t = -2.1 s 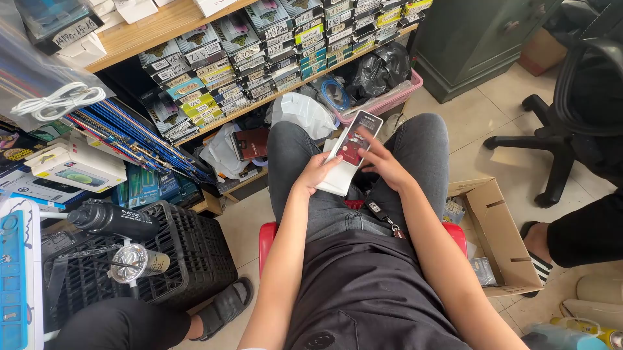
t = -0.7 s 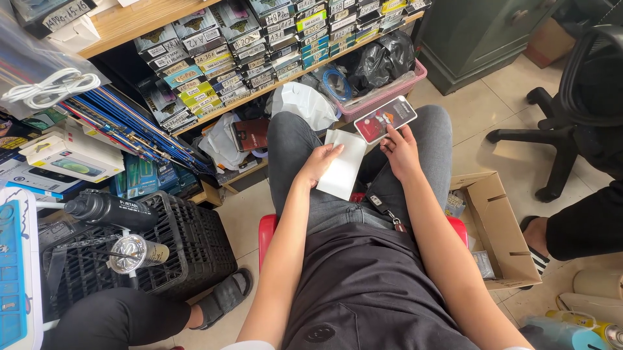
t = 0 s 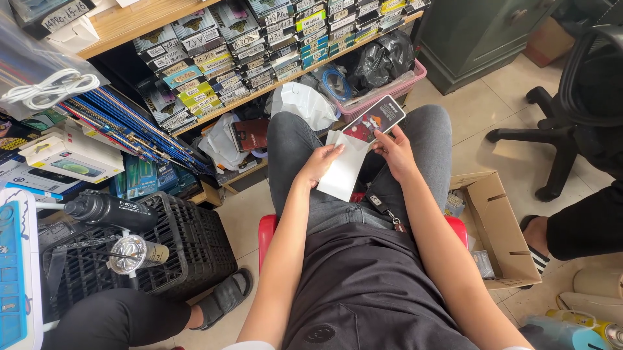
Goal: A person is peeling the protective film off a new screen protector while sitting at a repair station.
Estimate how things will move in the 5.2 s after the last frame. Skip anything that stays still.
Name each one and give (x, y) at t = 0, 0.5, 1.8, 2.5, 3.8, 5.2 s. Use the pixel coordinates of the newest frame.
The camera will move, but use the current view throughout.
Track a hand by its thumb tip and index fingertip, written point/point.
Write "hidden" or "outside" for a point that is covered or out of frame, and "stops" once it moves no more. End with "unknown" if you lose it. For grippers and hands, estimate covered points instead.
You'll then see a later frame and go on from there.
stack of white paper sleeves: (333, 164) (334, 164) (342, 161) (348, 163) (340, 160) (342, 169)
screen protector with black and red print: (374, 122) (365, 135) hidden hidden hidden hidden
white paper sleeve: (344, 167) (345, 171) (496, 149) (475, 250) hidden hidden
left hand: (346, 146)/(349, 149) (346, 150)/(349, 152) (339, 141)/(351, 151) (346, 145)/(359, 154) (342, 154)/(348, 141) (354, 164)/(354, 160)
right hand: (375, 131)/(378, 123) (371, 141)/(391, 109) (532, 155)/(525, 150) (469, 254)/(482, 245) (368, 136)/(368, 133) (363, 143)/(363, 148)

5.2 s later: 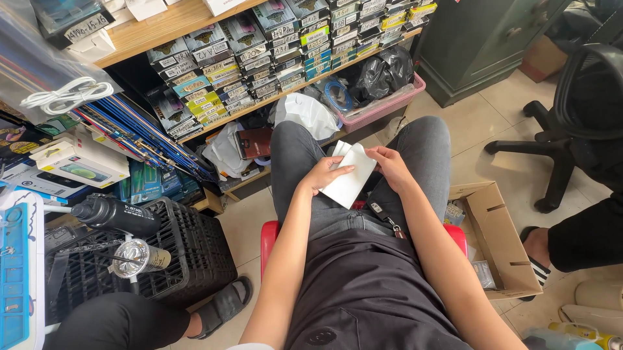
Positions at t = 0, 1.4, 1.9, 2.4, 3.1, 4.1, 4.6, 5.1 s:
left hand: (357, 171)/(357, 167) (350, 158)/(353, 161) stops
right hand: (365, 151)/(366, 156) (376, 140)/(388, 117) (371, 142)/(371, 130) (354, 159)/(348, 149) (351, 166)/(344, 150) (371, 144)/(379, 124) (357, 157)/(355, 137) (349, 170)/(343, 150)

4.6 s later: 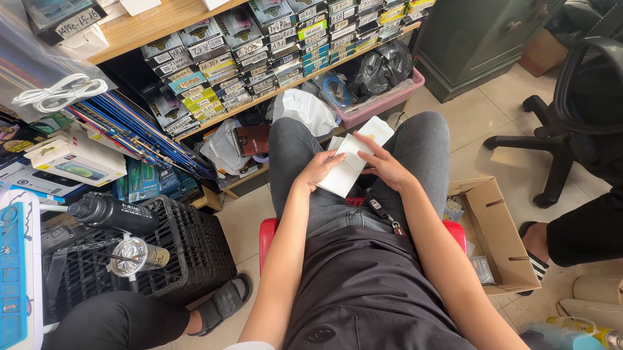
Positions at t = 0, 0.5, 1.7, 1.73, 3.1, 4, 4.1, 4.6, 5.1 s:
right hand: (357, 152)/(354, 132) (349, 165)/(343, 146) (372, 141)/(381, 119) (370, 142)/(377, 121) (352, 163)/(346, 142) (352, 165)/(343, 147) (354, 160)/(346, 147) (356, 158)/(353, 135) (371, 142)/(378, 121)

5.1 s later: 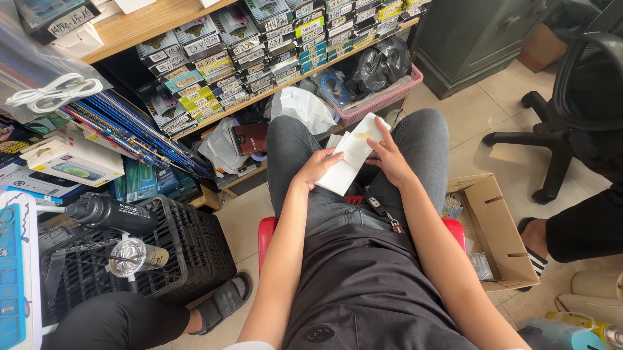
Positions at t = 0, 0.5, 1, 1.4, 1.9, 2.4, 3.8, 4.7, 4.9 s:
white screen protector with gold logo: (365, 138) (364, 138) (357, 132) (354, 129) (362, 133) (362, 134) (375, 126) hidden hidden
right hand: (369, 140)/(376, 118) (356, 150)/(352, 132) (353, 159)/(346, 144) (356, 152)/(348, 147) (354, 155)/(351, 133) (376, 134)/(394, 115) (382, 131)/(384, 125) (362, 146)/(360, 136) (356, 156)/(354, 148)

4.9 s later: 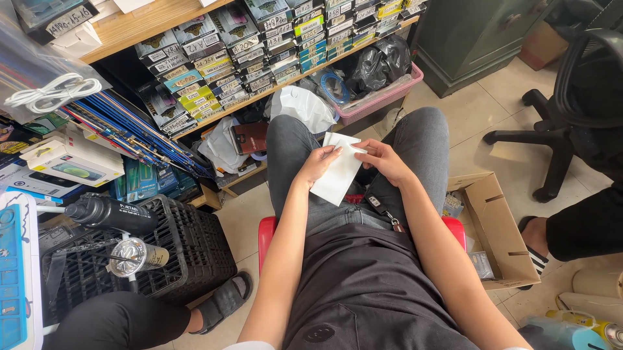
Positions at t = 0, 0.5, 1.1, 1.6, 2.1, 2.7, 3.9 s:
stack of white paper sleeves: (330, 161) (335, 165) (340, 164) stops
white paper sleeve: (339, 170) (372, 150) (484, 200) hidden hidden hidden hidden
left hand: (347, 150)/(349, 154) (341, 142)/(347, 149) (343, 146)/(352, 154) (345, 146)/(355, 154) (342, 156)/(353, 152) (349, 163)/(352, 150) (356, 162)/(355, 161)
right hand: (356, 156)/(354, 147) (386, 134)/(388, 127) (507, 208)/(506, 200) (451, 254)/(455, 253) (459, 206)/(458, 207) (363, 145)/(363, 142) (370, 139)/(370, 145)

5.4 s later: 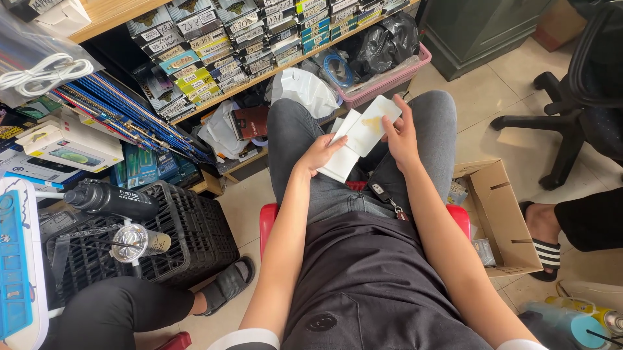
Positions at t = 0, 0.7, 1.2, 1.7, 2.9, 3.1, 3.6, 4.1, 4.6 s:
white screen protector with gold logo: (373, 125) (371, 127) (369, 123) (365, 119) (359, 112) (367, 121) (356, 109) (369, 123) (364, 115)
left hand: (350, 137)/(350, 144) (349, 138)/(349, 145) (346, 136)/(349, 142) (342, 133)/(344, 138) (338, 127)/(341, 133) (346, 134)/(347, 140) (337, 129)/(339, 133) (348, 136)/(348, 143) (341, 134)/(344, 138)
right hand: (388, 117)/(397, 98) (378, 120)/(385, 99) (357, 139)/(350, 125) (356, 147)/(350, 127) (362, 137)/(354, 134) (378, 121)/(384, 101) (357, 144)/(349, 134) (377, 122)/(390, 98) (355, 147)/(346, 139)

